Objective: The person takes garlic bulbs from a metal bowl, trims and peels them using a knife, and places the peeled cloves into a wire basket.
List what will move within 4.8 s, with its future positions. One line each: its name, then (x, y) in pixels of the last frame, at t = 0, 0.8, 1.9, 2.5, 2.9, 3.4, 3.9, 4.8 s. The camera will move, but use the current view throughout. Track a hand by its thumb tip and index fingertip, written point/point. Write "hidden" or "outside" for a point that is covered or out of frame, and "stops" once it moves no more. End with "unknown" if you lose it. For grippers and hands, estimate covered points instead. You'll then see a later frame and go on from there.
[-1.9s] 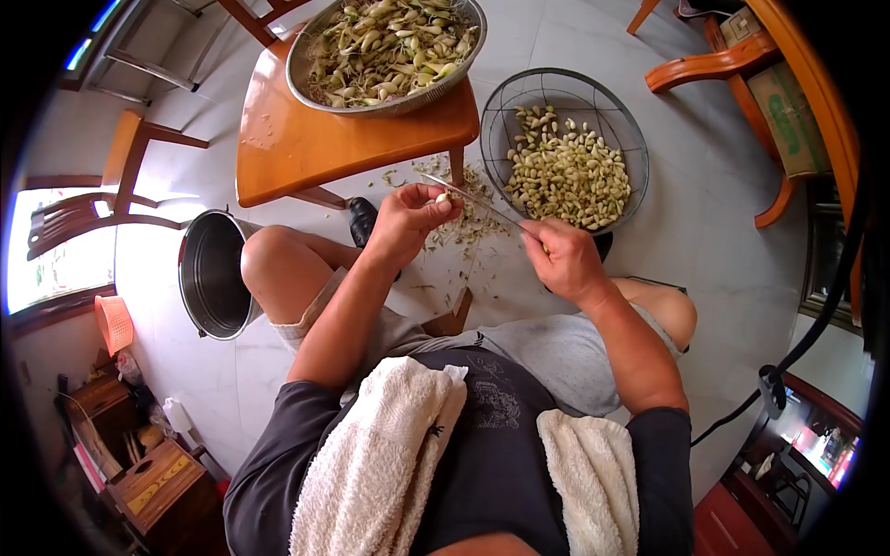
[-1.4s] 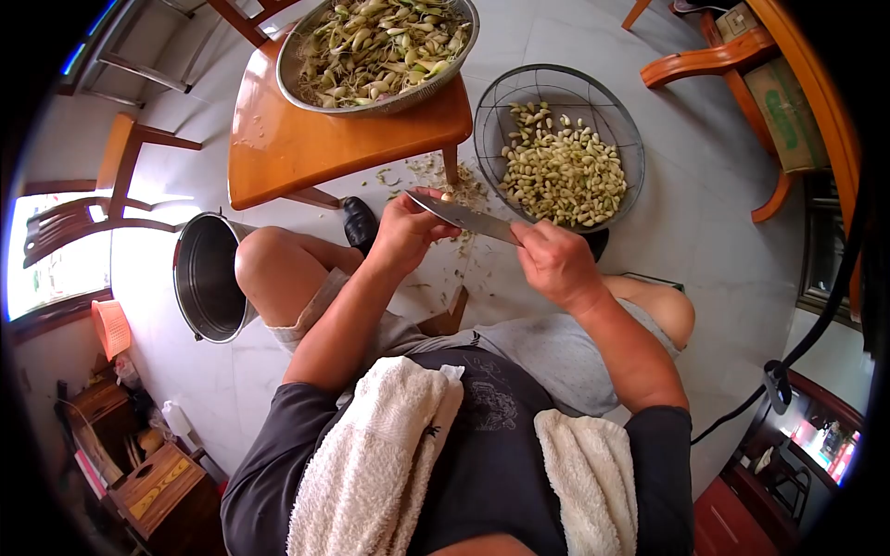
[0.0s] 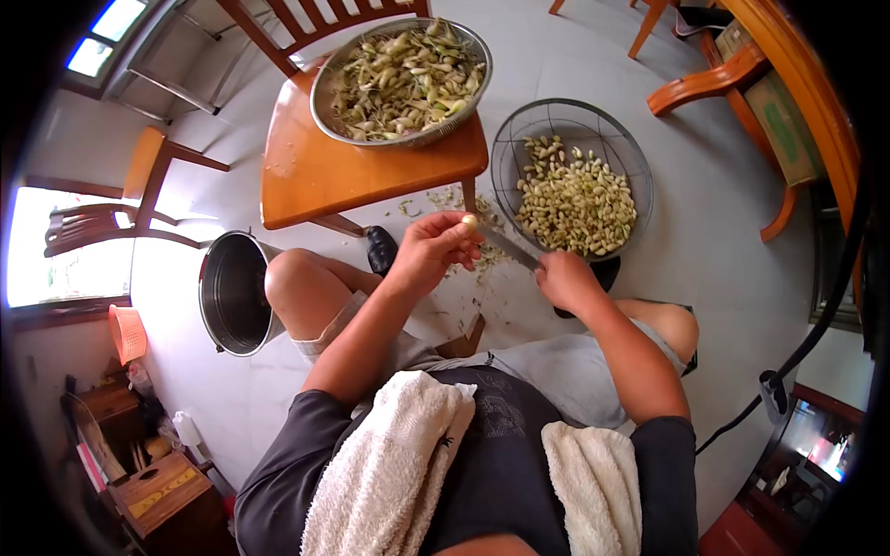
cleaver knife with yellow handle: (515, 250) (508, 296) (507, 219) (527, 246) (519, 218) (506, 231) (498, 238) (514, 293)
small garlic bulb: hidden (363, 60) (468, 210) (477, 218) (466, 218) (474, 218) (473, 233) hidden
left hand: (463, 225)/(473, 220) (370, 67)/(358, 71) (462, 207)/(464, 211) (471, 215)/(477, 218) (458, 215)/(461, 211) (461, 219)/(464, 217) (463, 222)/(462, 222) (419, 75)/(417, 74)
right hand: (542, 272)/(545, 271) (543, 305)/(541, 305) (546, 249)/(544, 237) (553, 266)/(557, 270) (542, 249)/(549, 253) (535, 257)/(532, 249) (533, 263)/(530, 253) (544, 304)/(545, 304)

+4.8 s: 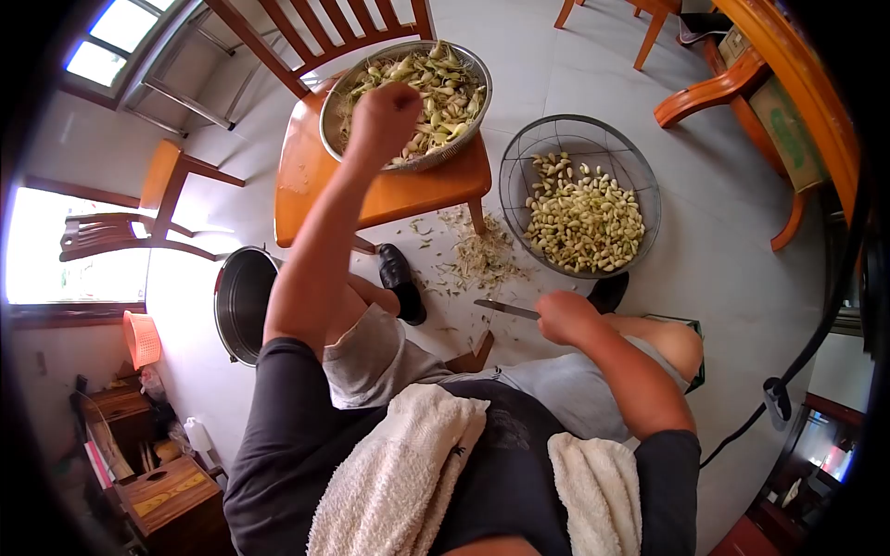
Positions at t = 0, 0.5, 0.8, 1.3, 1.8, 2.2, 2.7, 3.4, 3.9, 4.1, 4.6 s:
cleaver knife with yellow handle: (517, 311) (509, 312) (510, 292) (494, 247) (490, 264) (502, 267) (504, 250) (496, 264) (514, 304) (514, 303) (509, 311)
small garlic bulb: hidden hidden (374, 89) (456, 234) (461, 248) (465, 258) (434, 238) (448, 250) hidden hidden hidden
left hand: (419, 102)/(418, 100) (397, 99)/(389, 98) (377, 95)/(372, 91) (454, 235)/(460, 238) (469, 254)/(474, 259) (463, 261)/(467, 260) (431, 240)/(432, 231) (452, 251)/(446, 241) (531, 216)/(523, 189) (505, 156)/(505, 151) (393, 86)/(386, 80)
right hand: (547, 322)/(548, 321) (542, 320)/(543, 320) (540, 306)/(540, 306) (535, 277)/(529, 254) (532, 288)/(523, 264) (533, 287)/(533, 282) (528, 277)/(534, 278) (525, 291)/(528, 287) (544, 314)/(543, 315) (540, 315)/(545, 317) (536, 321)/(542, 321)

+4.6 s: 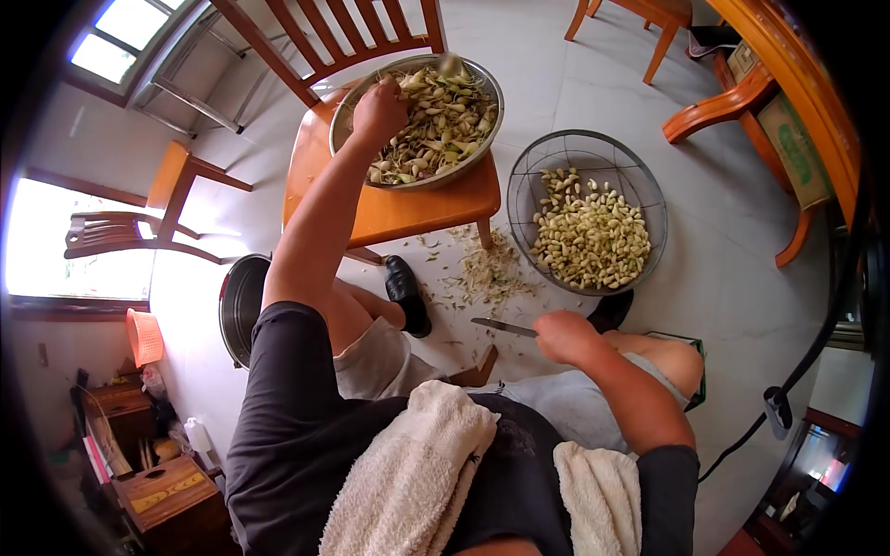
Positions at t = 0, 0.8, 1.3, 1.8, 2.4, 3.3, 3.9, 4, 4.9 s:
cleaver knife with yellow handle: (515, 329) (512, 311) (549, 247) (519, 270) (513, 275) (536, 261) (537, 252) (536, 256) (542, 293)
small garlic bulb: hidden (385, 121) (445, 211) (495, 279) (493, 283) (479, 263) (493, 261) (494, 260) (487, 256)
left hand: (405, 101)/(398, 94) (386, 123)/(384, 116) (442, 207)/(446, 204) (491, 261)/(490, 260) (489, 261)/(492, 265) (474, 249)/(481, 257) (480, 253)/(486, 257) (480, 254)/(485, 256) (476, 255)/(478, 255)
right hand: (541, 341)/(547, 340) (543, 325)/(546, 324) (569, 286)/(570, 282) (555, 301)/(552, 277) (548, 302)/(544, 281) (553, 291)/(560, 296) (551, 289)/(555, 294) (553, 290)/(556, 290) (561, 315)/(568, 318)

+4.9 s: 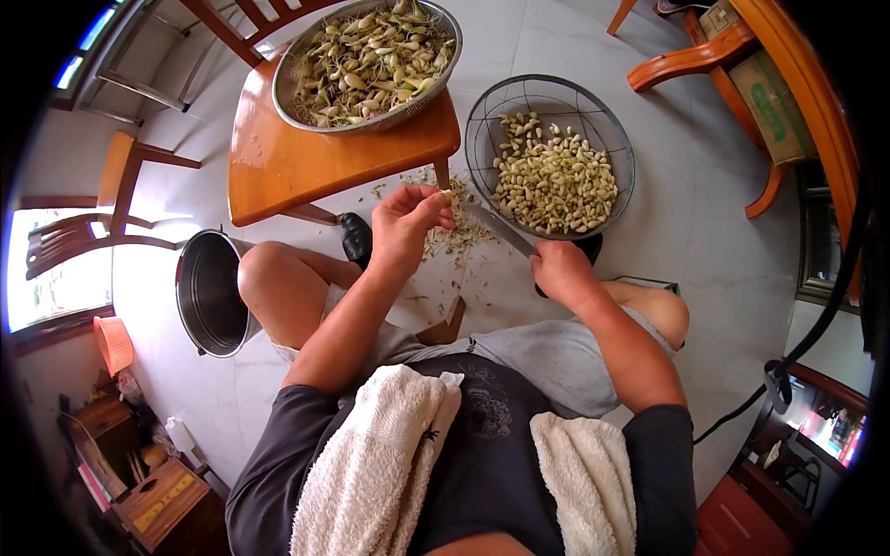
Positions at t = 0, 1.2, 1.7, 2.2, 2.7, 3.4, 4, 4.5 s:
cleaver knife with yellow handle: (510, 235) (524, 175) (521, 169) (479, 216) (505, 230) (479, 219) (472, 230) (471, 231)
small garlic bulb: (448, 196) (507, 218) (462, 198) (453, 200) (445, 203) (446, 211) hidden hidden
left hand: (436, 195)/(438, 195) (514, 227)/(507, 209) (463, 204)/(457, 201) (456, 207)/(451, 201) (445, 208)/(440, 202) (448, 213)/(448, 200) (447, 227)/(448, 208) (447, 228)/(449, 212)
right hand: (533, 258)/(540, 261) (514, 201)/(515, 203) (525, 206)/(526, 204) (519, 244)/(515, 225) (531, 253)/(537, 255) (516, 244)/(514, 231) (517, 254)/(510, 231) (515, 254)/(509, 232)

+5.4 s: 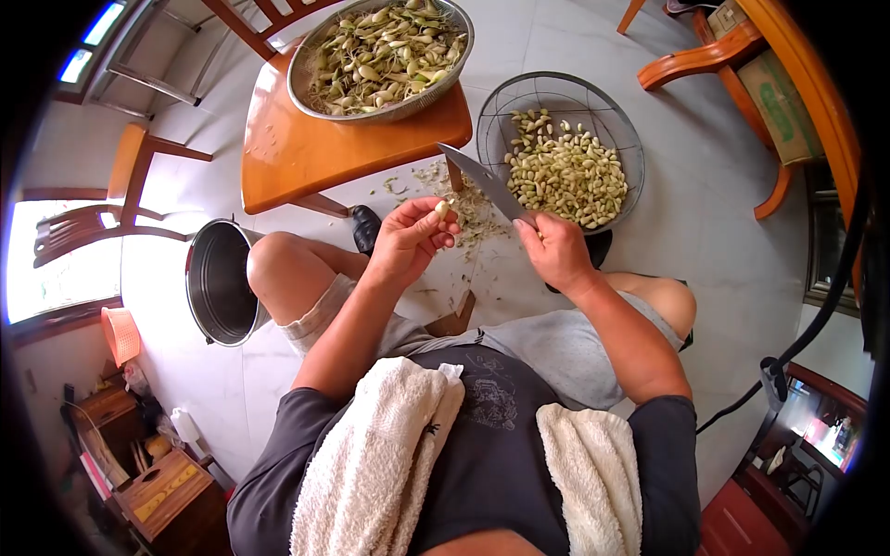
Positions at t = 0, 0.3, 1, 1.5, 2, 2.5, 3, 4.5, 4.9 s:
cleaver knife with yellow handle: (498, 193) (516, 179) (520, 179) (523, 235) (508, 246) (492, 257) (508, 185) (484, 216) (482, 218)
small garlic bulb: (442, 208) (491, 227) (501, 222) (530, 112) hidden hidden hidden hidden hidden
small garlic bulb: hidden hidden hidden hidden hidden hidden (373, 99) (471, 188) (473, 189)
left hand: (435, 213)/(442, 204) (484, 230)/(492, 222) (495, 221)/(496, 223) (526, 111)/(524, 116) (527, 80)/(509, 84) (374, 63)/(360, 65) (371, 104)/(369, 102) (461, 201)/(461, 186) (458, 211)/(459, 191)
right hand: (519, 225)/(528, 230) (510, 222)/(520, 225) (515, 224)/(526, 223) (539, 265)/(546, 257) (525, 263)/(525, 256) (525, 274)/(523, 271) (534, 223)/(534, 212) (535, 240)/(526, 211) (532, 238)/(523, 211)

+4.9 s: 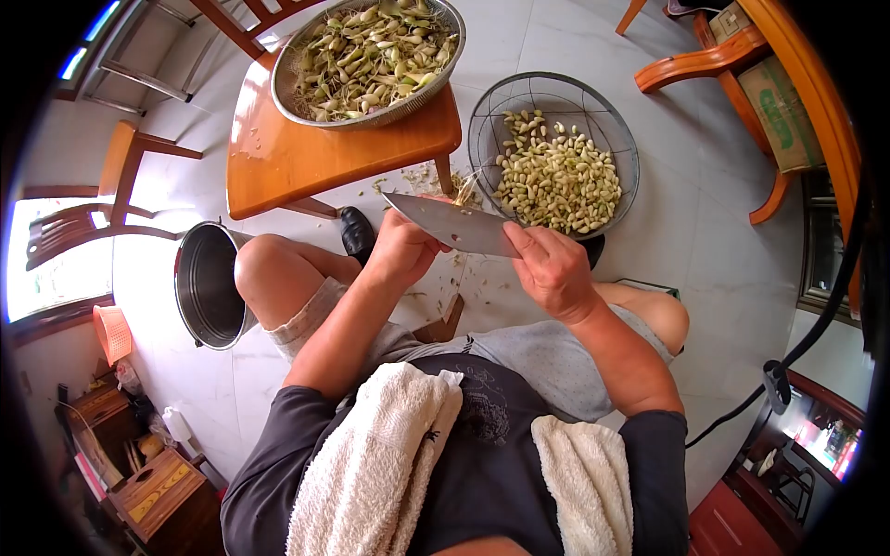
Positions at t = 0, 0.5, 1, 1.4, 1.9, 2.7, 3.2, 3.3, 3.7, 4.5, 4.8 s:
cleaver knife with yellow handle: (469, 231) (481, 227) (484, 203) (475, 211) (478, 215) (497, 218) (510, 256) (503, 267) (496, 276) (495, 239) (483, 201)
small garlic bulb: (460, 199) (429, 232) (414, 202) (437, 201) (437, 204) (425, 205) (547, 159) hidden hidden hidden hidden
small garlic bulb: hidden hidden hidden hidden hidden hidden hidden hidden hidden (317, 63) (393, 157)
left hand: (444, 222)/(445, 201) (422, 236)/(428, 230) (411, 201)/(410, 197) (423, 201)/(420, 198) (431, 207)/(425, 199) (411, 211)/(407, 200) (549, 161)/(543, 162) (578, 148)/(572, 149) (375, 40)/(374, 37) (320, 64)/(315, 65) (386, 164)/(384, 164)
right hand: (520, 251)/(512, 224) (516, 254)/(518, 253) (514, 239)/(513, 233) (509, 244)/(507, 232) (510, 245)/(508, 233) (518, 248)/(524, 249) (533, 275)/(538, 273) (534, 283)/(534, 281) (526, 293)/(531, 291) (522, 258)/(523, 257) (518, 237)/(515, 226)

